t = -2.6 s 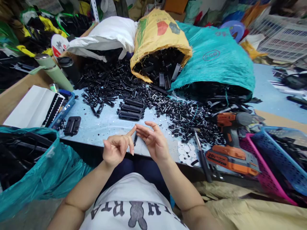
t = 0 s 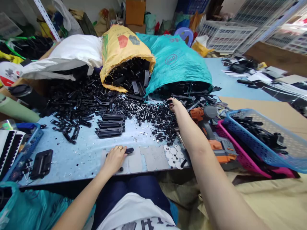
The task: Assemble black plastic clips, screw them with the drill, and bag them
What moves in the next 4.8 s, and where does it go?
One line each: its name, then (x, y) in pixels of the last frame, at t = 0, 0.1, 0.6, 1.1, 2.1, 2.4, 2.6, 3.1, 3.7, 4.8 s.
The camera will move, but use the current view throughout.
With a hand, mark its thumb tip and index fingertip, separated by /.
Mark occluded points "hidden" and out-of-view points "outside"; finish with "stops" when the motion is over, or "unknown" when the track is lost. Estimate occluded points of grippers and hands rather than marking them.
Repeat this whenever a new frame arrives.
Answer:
flat black plastic strip: hidden (167, 107) (138, 157) (135, 162) (142, 168) stops
left hand: (125, 154)/(128, 149) (127, 153)/(129, 148) (127, 154)/(128, 148) (134, 164)/(129, 152) (127, 131)/(129, 128) (108, 150)/(111, 149) (111, 148)/(112, 148) (114, 150)/(115, 150) (123, 159)/(121, 162) (120, 160)/(117, 161)
right hand: (165, 100)/(167, 101) (162, 103)/(164, 103) (143, 156)/(143, 151) (139, 161)/(140, 155) (152, 133)/(152, 132) (146, 140)/(144, 138) (143, 148)/(140, 147) (139, 152)/(138, 155) (123, 155)/(110, 150) (125, 157)/(114, 151)

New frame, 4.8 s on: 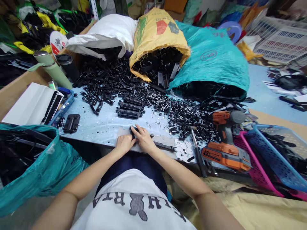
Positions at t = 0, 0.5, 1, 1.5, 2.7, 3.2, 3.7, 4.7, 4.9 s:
black plastic clip with hinged arm: (135, 133) (146, 137) (147, 138) (152, 181) (131, 122) stops
flat black plastic strip: (163, 147) (155, 141) (156, 141) (171, 189) hidden hidden hidden hidden hidden
short black plastic link arm: hidden hidden hidden hidden (106, 111) (136, 129) (137, 130) (133, 145) (135, 147)
black plastic clip body: hidden hidden hidden hidden (148, 114) (144, 138) (141, 133) stops
left hand: (136, 138)/(131, 138) (150, 144)/(149, 135) (148, 144)/(148, 133) (140, 168)/(149, 166) (110, 112)/(107, 109) (135, 132)/(137, 125) (136, 131)/(139, 123) (134, 135)/(139, 130) (141, 137)/(144, 132)
right hand: (141, 136)/(133, 128) (154, 144)/(151, 136) (154, 144)/(154, 136) (162, 168)/(150, 161) (151, 120)/(150, 114) (143, 128)/(138, 120) (140, 135)/(139, 122) (193, 97)/(195, 97) (169, 117)/(172, 116)

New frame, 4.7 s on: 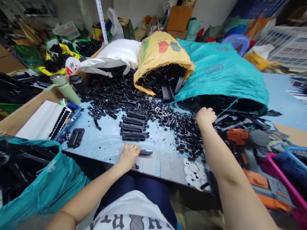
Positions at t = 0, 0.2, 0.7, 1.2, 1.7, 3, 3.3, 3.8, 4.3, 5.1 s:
short black plastic link arm: (135, 164) (136, 166) (137, 166) (137, 165) (137, 164) (134, 164) (134, 163) (136, 167) (138, 170) hidden
black plastic clip body: (142, 152) (142, 152) (140, 152) (139, 155) (148, 153) (142, 155) (141, 154) (143, 156) (146, 175) (128, 146)
flat black plastic strip: hidden (167, 129) (158, 164) (153, 161) (159, 162) (152, 162) (152, 162) (152, 163) (154, 184) hidden
left hand: (135, 153)/(141, 147) (144, 156)/(146, 150) (153, 163)/(152, 153) (152, 166)/(149, 154) (158, 149)/(159, 140) (131, 152)/(134, 151) (129, 154)/(133, 151) (137, 160)/(139, 151) (143, 163)/(138, 166) (143, 145)/(137, 133)
right hand: (199, 112)/(202, 112) (173, 134)/(177, 133) (158, 167)/(161, 163) (159, 164)/(160, 160) (161, 158)/(162, 154) (153, 156)/(152, 156) (156, 161)/(152, 154) (154, 166)/(152, 154) (157, 187)/(159, 183) (212, 145)/(225, 141)

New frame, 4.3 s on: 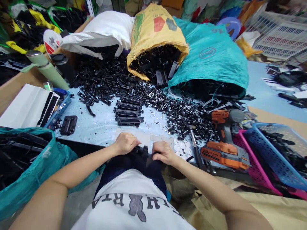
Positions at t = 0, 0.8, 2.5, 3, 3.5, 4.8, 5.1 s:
orange and grey cordless drill: (225, 135) (225, 135) hidden (120, 95) (117, 108) (159, 88) (161, 90)
black plastic clip body: (143, 153) (126, 131) (121, 133) stops
left hand: (141, 143)/(136, 147) (140, 128)/(134, 117) (149, 116)/(143, 106) (148, 127)/(140, 114) (146, 129)/(140, 116) (137, 110)/(136, 103) (138, 110)/(137, 103)
right hand: (154, 161)/(155, 158) (201, 124)/(212, 121) unknown

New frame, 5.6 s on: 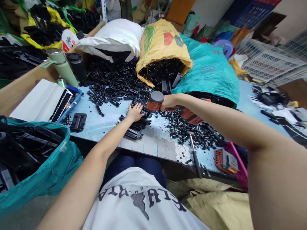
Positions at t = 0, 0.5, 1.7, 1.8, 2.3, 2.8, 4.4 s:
orange and grey cordless drill: (171, 105) (171, 115) (178, 143) (196, 145) (225, 142) (221, 133) (221, 133)
bunch of assembled black clips: (137, 121) (137, 121) (137, 121) (137, 121) (137, 121) (137, 119) outside
left hand: (144, 115)/(143, 108) (145, 135)/(142, 122) (138, 137)/(138, 122) (138, 137)/(138, 122) (140, 138)/(139, 123) (122, 131)/(121, 127) outside
right hand: (161, 113)/(162, 112) (163, 122)/(164, 121) (169, 147)/(164, 138) (182, 145)/(178, 136) (212, 131)/(215, 132) (150, 112)/(147, 108) unknown

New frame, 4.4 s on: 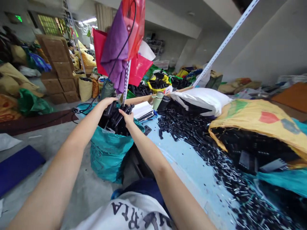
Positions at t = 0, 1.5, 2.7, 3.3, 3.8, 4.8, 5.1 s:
short black plastic link arm: (161, 134) (161, 134) (161, 134) (161, 134) (161, 134) (172, 155) (172, 156)
black plastic clip body: hidden hidden hidden hidden hidden (228, 176) (207, 188)
handful of black plastic links: hidden hidden hidden (175, 137) (186, 146) hidden hidden
left hand: (119, 100)/(117, 104) (134, 130)/(133, 132) (167, 115)/(159, 112) (182, 136)/(174, 130) (190, 147)/(190, 143) (177, 152)/(181, 153) (177, 159)/(178, 158)

